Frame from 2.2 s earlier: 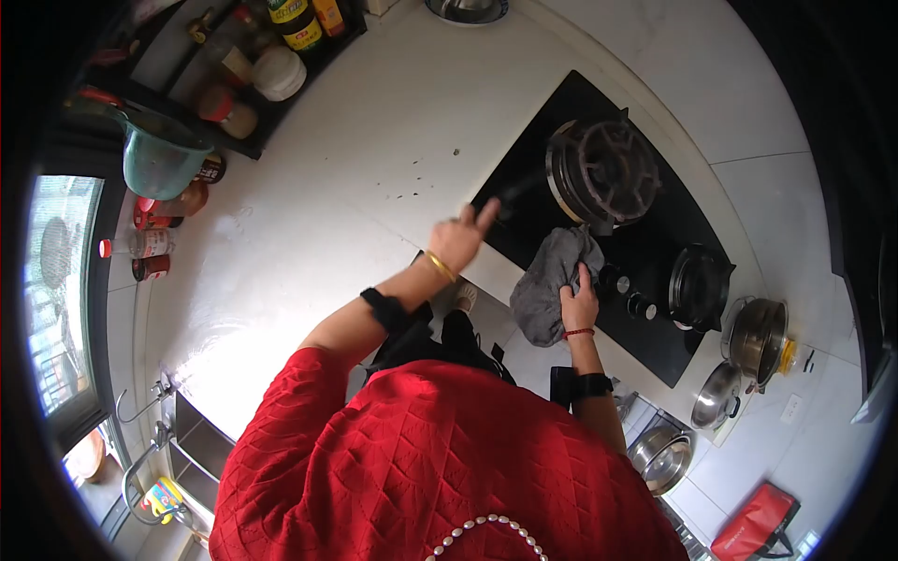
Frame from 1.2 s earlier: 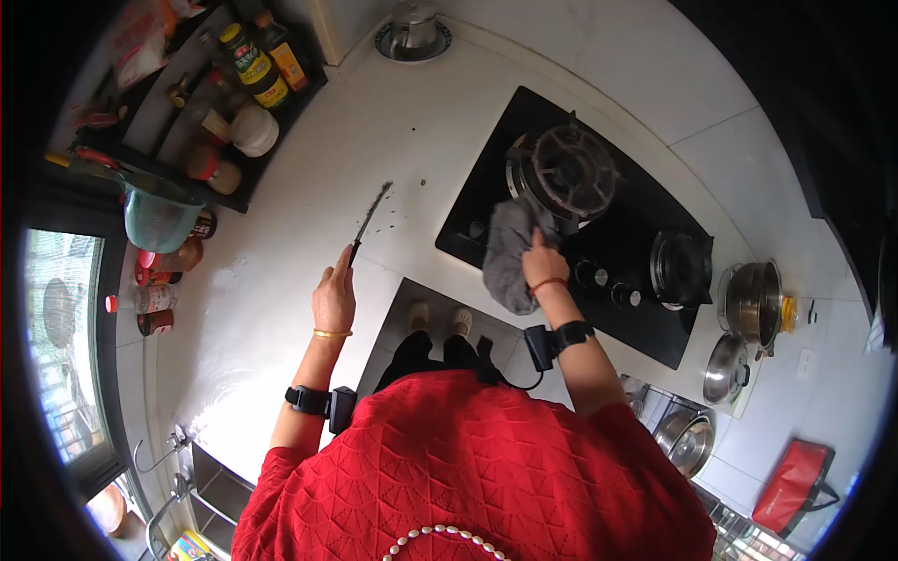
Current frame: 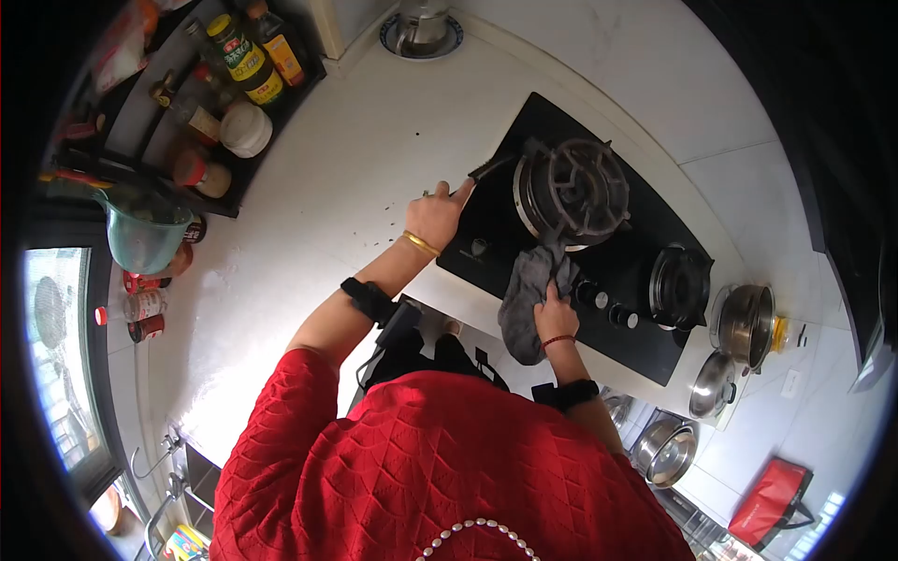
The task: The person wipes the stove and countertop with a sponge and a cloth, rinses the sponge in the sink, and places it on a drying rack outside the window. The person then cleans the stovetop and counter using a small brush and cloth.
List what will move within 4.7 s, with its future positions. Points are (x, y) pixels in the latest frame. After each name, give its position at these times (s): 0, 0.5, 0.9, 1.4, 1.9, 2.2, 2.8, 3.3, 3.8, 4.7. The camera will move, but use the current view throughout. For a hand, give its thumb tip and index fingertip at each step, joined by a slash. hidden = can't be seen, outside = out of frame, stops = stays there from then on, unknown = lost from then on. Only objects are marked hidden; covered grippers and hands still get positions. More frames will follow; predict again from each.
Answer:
small black cleaning brush: (488, 168) (454, 171) (456, 220) (516, 158) (502, 173) (501, 157) (462, 189) (448, 210) (515, 169) (558, 177)
grey cloth: (530, 299) (497, 268) (560, 298) (540, 301) (539, 298) (539, 297) (615, 304) (639, 222) (651, 223) (641, 224)
left hand: (450, 212)/(473, 186) (415, 214)/(435, 189) (409, 264)/(431, 235) (477, 185)/(501, 168) (471, 193)/(488, 172) (469, 187)/(487, 160) (429, 220)/(439, 201) (424, 260)/(425, 237) (500, 227)/(499, 195) (530, 218)/(526, 203)
right hand: (541, 305)/(552, 279) (517, 269)/(523, 238) (574, 301)/(579, 272) (541, 309)/(549, 285) (540, 306)/(549, 282) (539, 305)/(550, 283) (645, 290)/(642, 272) (660, 217)/(656, 200) (667, 206)/(663, 197) (653, 193)/(663, 185)

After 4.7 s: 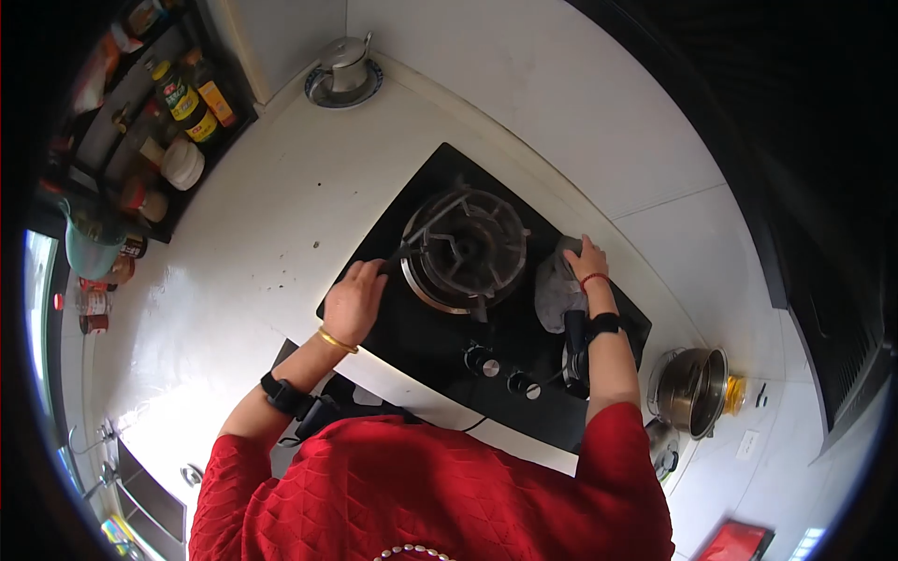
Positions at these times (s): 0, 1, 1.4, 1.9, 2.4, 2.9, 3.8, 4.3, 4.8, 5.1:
small black cleaning brush: (418, 236) (291, 250) (267, 255) (238, 261) (319, 209) (642, 286) (640, 278) (620, 263) (627, 214) (640, 269)
grey cloth: (557, 286) (583, 262) (481, 163) (378, 172) (347, 207) stops
left hand: (382, 279)/(379, 263) (271, 306)/(275, 299) (248, 314)/(253, 307) (225, 329)/(228, 319) (296, 312)/(282, 278) (354, 355)/(364, 334) (302, 340)/(310, 324) (313, 351)/(323, 335) (254, 348)/(260, 332) (258, 328)/(265, 308)
right hand: (569, 252)/(584, 243) (580, 220)/(589, 231) (469, 141)/(483, 135) (345, 172)/(359, 163) (293, 269)/(283, 277) (641, 290)/(629, 289) (643, 279)/(635, 280) (613, 262)/(610, 267) (631, 229)/(631, 230) (641, 280)/(637, 275)

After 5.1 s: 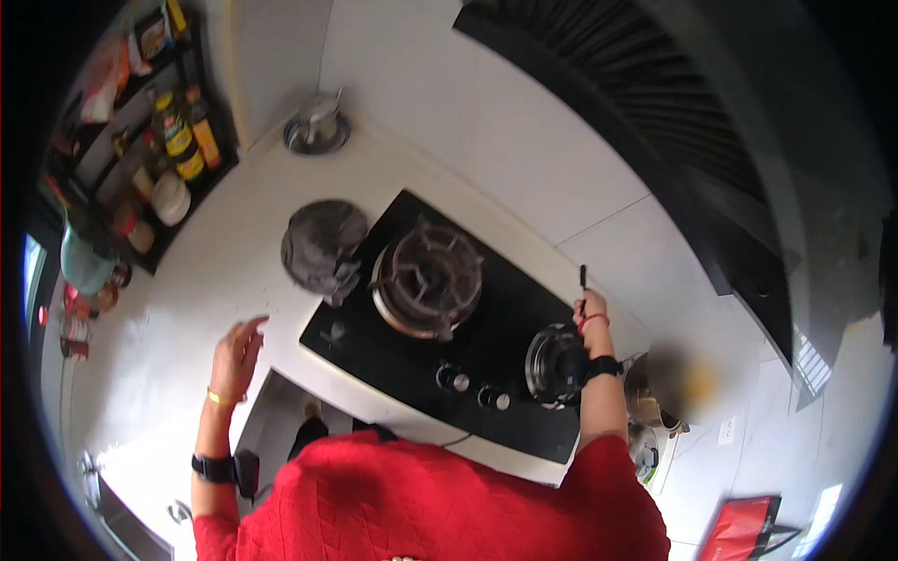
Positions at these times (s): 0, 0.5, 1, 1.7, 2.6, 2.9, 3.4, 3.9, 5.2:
small black cleaning brush: (584, 280) (559, 256) (533, 232) (474, 193) (535, 242) (526, 233) (507, 216) (323, 231) (153, 344)
grey cloth: (324, 248) (324, 248) (324, 248) (324, 248) (324, 248) (324, 248) (324, 248) (324, 248) (403, 181)
left hand: (257, 340)/(264, 323) (250, 380)/(253, 365) (260, 370)/(266, 355) (253, 376)/(261, 360) (250, 372)/(259, 359) (254, 391)/(259, 379) (245, 387)/(250, 374) (271, 360)/(277, 347) (165, 369)/(177, 377)
right hand: (585, 289)/(582, 286) (558, 262)/(554, 265) (532, 235)/(526, 238) (476, 195)/(475, 201) (540, 252)/(535, 249) (568, 289)/(561, 287) (519, 232)/(514, 225) (331, 269)/(331, 255) (387, 163)/(404, 143)

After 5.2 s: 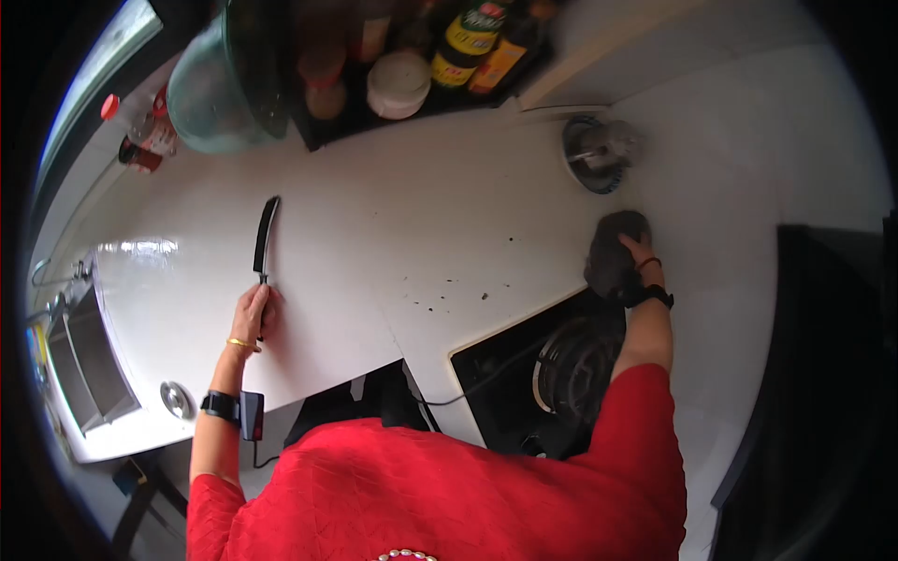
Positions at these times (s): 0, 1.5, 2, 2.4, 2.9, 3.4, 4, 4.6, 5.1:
small black cleaning brush: (264, 243) (273, 236) (275, 236) (275, 236) (274, 235) (272, 234) (275, 232) (439, 169) (613, 187)
grey cloth: (615, 254) (498, 239) (498, 239) (498, 239) (498, 239) (498, 239) (507, 228) (516, 218) (516, 218)
small metal pot with blue-patterned dish: (600, 150) (609, 187) (626, 214) (626, 214) (631, 219) (633, 235) stops
left hand: (267, 285)/(277, 302) (272, 276)/(279, 295) (274, 275)/(281, 294) (274, 276)/(280, 293) (274, 276)/(281, 294) (273, 276)/(280, 293) (276, 276)/(283, 292) (418, 241)/(418, 238) (299, 260)/(294, 219)
right hand: (623, 237)/(643, 227) (575, 208)/(585, 207) (563, 235)/(574, 234) (564, 204)/(566, 198) (583, 207)/(593, 205) (586, 228)/(597, 221) (586, 188)/(593, 184) (447, 213)/(440, 210) (609, 185)/(605, 191)

